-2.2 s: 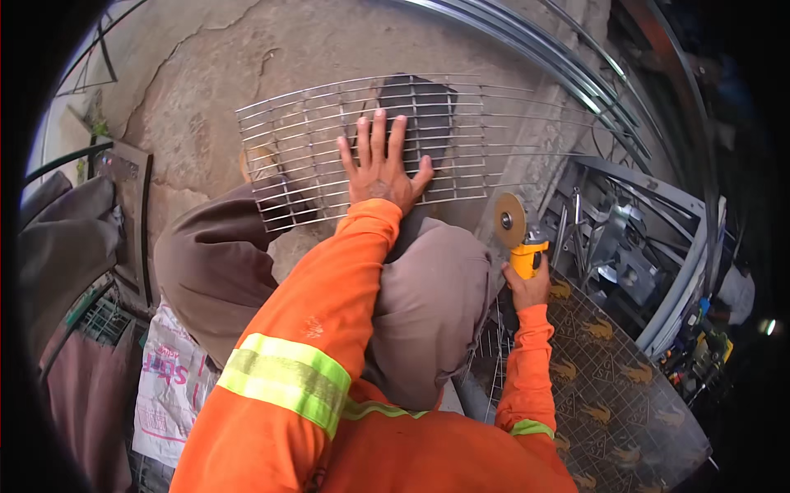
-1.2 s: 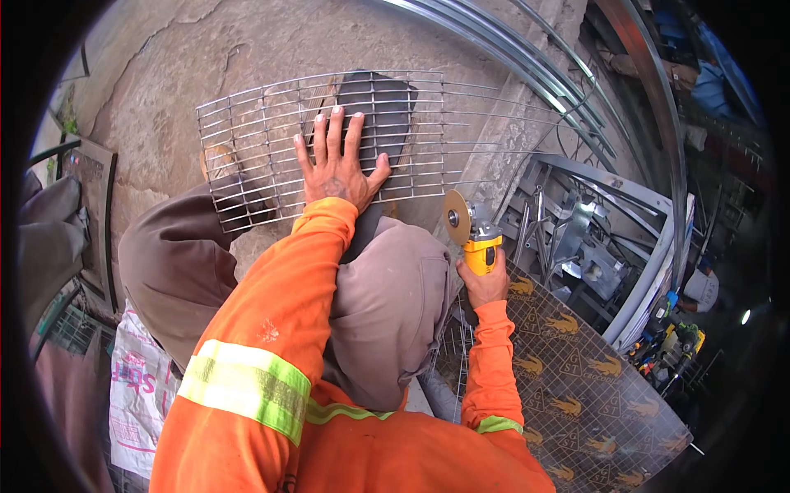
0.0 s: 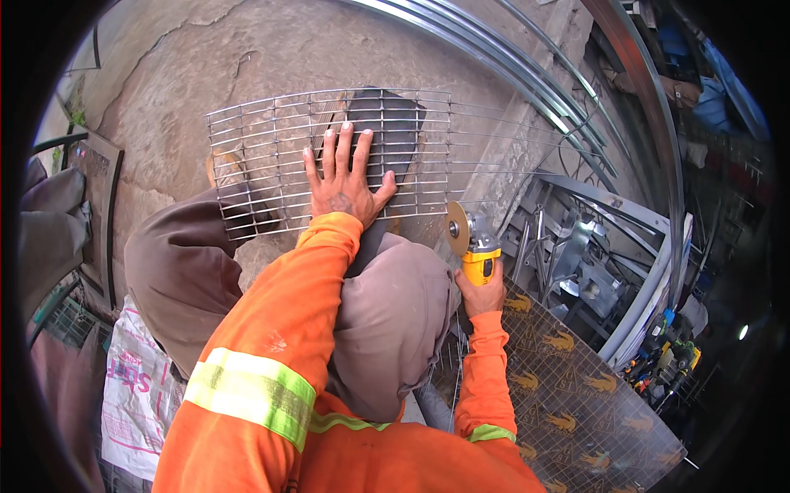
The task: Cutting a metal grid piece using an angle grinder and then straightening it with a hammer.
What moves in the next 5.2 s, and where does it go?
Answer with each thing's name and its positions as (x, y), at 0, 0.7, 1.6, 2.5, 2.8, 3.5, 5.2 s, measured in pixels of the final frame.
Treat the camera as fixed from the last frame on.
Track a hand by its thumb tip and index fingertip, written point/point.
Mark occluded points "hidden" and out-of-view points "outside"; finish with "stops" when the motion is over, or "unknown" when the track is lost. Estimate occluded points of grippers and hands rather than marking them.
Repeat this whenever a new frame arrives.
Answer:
yellow angle grinder: (479, 263) (480, 262) (482, 258) (480, 260) (479, 258) (477, 255) (478, 244)
right hand: (461, 272)/(486, 260) (461, 270)/(486, 259) (463, 265)/(489, 256) (463, 267)/(489, 259) (462, 266)/(489, 256) (459, 261)/(486, 252) (460, 250)/(487, 241)

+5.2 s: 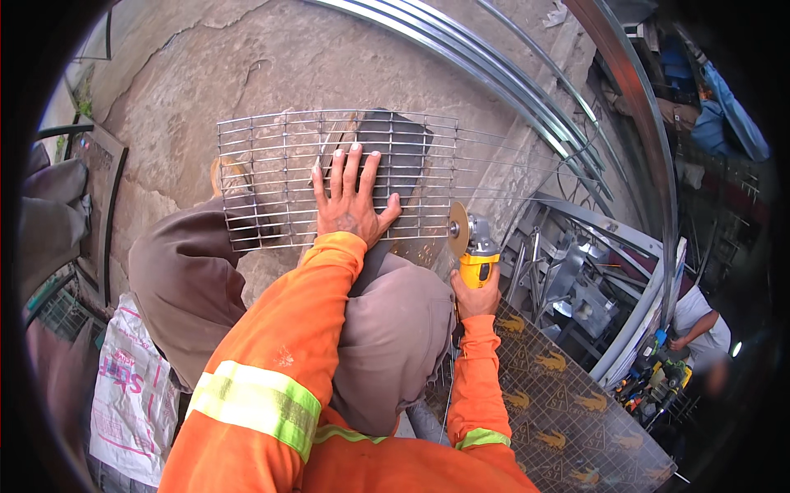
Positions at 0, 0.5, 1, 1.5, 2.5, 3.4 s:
yellow angle grinder: (476, 266) (477, 260) (477, 259) (480, 255) (478, 251) (480, 246)
right hand: (458, 272)/(484, 263) (459, 266)/(484, 257) (460, 266)/(485, 256) (461, 263)/(487, 251) (459, 261)/(486, 252) (459, 255)/(488, 246)

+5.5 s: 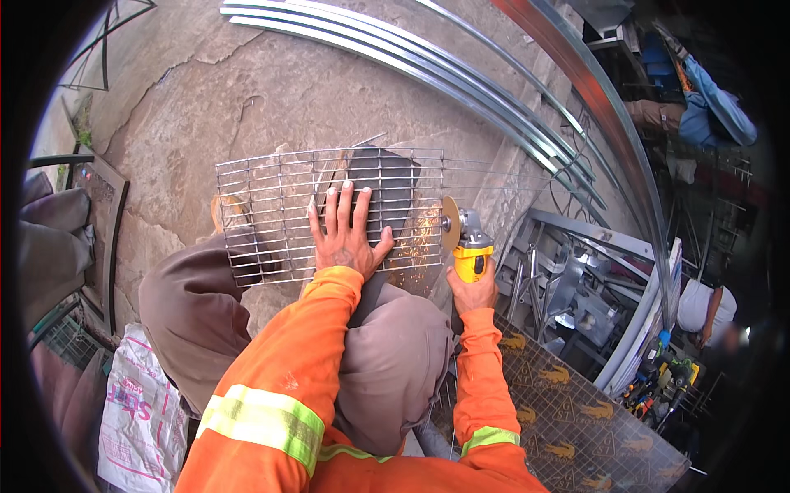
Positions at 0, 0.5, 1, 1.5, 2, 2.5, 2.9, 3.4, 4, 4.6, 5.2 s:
yellow angle grinder: (470, 259) (471, 255) (472, 255) (472, 247) (474, 243) (469, 240) (469, 235) (470, 231) (470, 230) (469, 230) (474, 216)
right hand: (453, 269)/(480, 259) (455, 267)/(482, 257) (454, 265)/(480, 256) (455, 257)/(480, 249) (455, 253)/(481, 246) (453, 253)/(479, 244) (452, 248)/(479, 238) (453, 244)/(481, 233) (453, 243)/(479, 232) (452, 242)/(478, 233) (455, 228)/(481, 219)

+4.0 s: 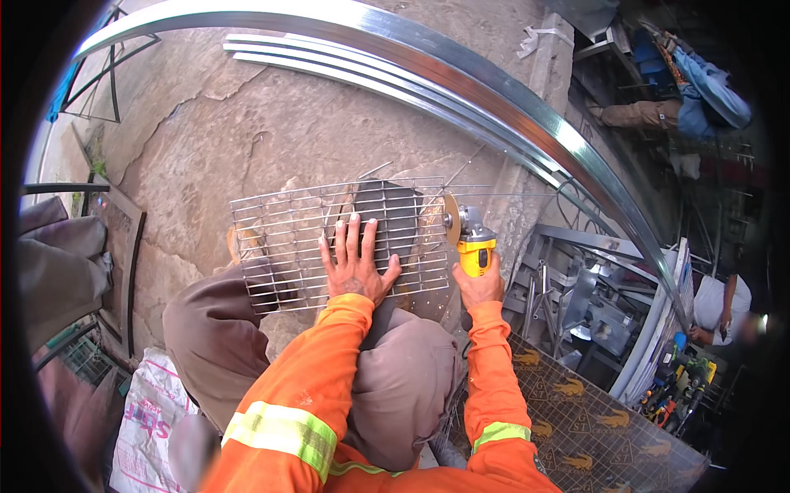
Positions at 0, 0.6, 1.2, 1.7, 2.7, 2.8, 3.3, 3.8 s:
yellow angle grinder: (475, 253) (474, 253) (478, 239) (476, 238) (478, 233) (477, 230) (477, 284) (492, 353)
right hand: (459, 266)/(484, 254) (458, 266)/(483, 255) (460, 252)/(485, 241) (459, 252)/(484, 241) (461, 246)/(486, 236) (461, 245)/(486, 235) (462, 296)/(488, 284) (475, 359)/(495, 348)

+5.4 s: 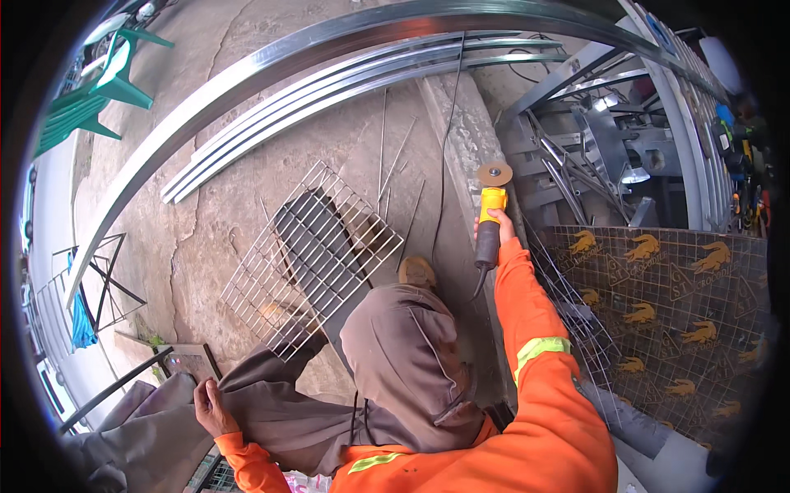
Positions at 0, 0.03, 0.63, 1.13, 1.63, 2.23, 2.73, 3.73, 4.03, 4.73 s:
metal wire grid panel: (311, 256) (311, 256) (311, 256) (311, 256) (306, 265) (361, 351) (364, 366) (329, 317) (317, 271) (325, 265)
left hand: (206, 385)/(208, 380) (207, 382)/(210, 378) (212, 373)/(214, 373) (216, 371)/(217, 370) (241, 311)/(261, 306) (396, 454)/(366, 453) (407, 468)/(372, 462) (354, 415)/(334, 416) (348, 346)/(342, 325) (364, 339)/(350, 308)
right hand: (490, 211)/(479, 219) (489, 206)/(477, 214) (496, 225)/(513, 215) (504, 232)/(520, 218) (549, 275)/(549, 251) (397, 327)/(392, 304) (381, 335)/(378, 318) (390, 331)/(386, 317) (453, 331)/(441, 294) (456, 371)/(458, 366)

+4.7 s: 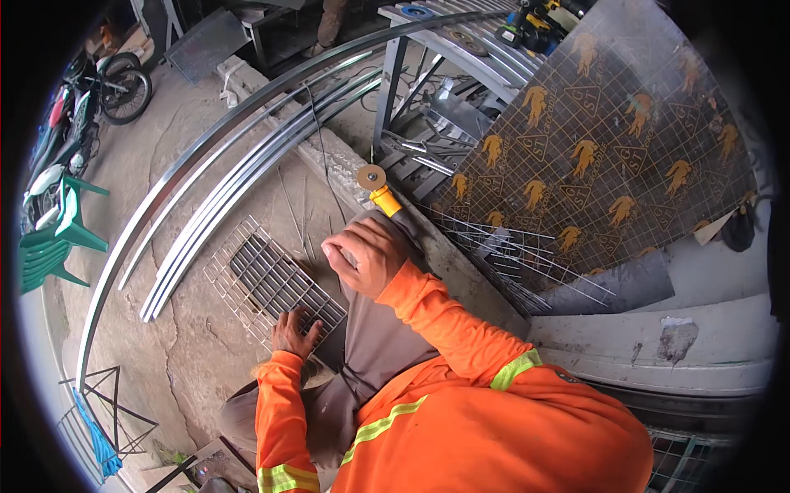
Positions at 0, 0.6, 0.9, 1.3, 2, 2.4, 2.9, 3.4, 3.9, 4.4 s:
T-shaped metal hammer: hidden (551, 83) (551, 83) (551, 83) (551, 83) (558, 87) (568, 92) (544, 61) (480, 66) (285, 266)
left hand: (321, 329)/(301, 310) (311, 300)/(274, 283) (307, 311)/(274, 292) (259, 239)/(261, 254) (192, 258)/(201, 270) (198, 258)/(204, 274) (189, 287)/(195, 306) (216, 309)/(235, 331) (243, 400)/(265, 409) (251, 398)/(265, 402)
right hand: (337, 250)/(338, 247) (338, 237)/(338, 231) (360, 232)/(363, 231) (382, 180)/(381, 182) (573, 92)/(571, 95) (577, 87)/(573, 88) (554, 72)/(549, 72) (531, 76)/(530, 79) (489, 93)/(486, 92) (316, 282)/(334, 301)

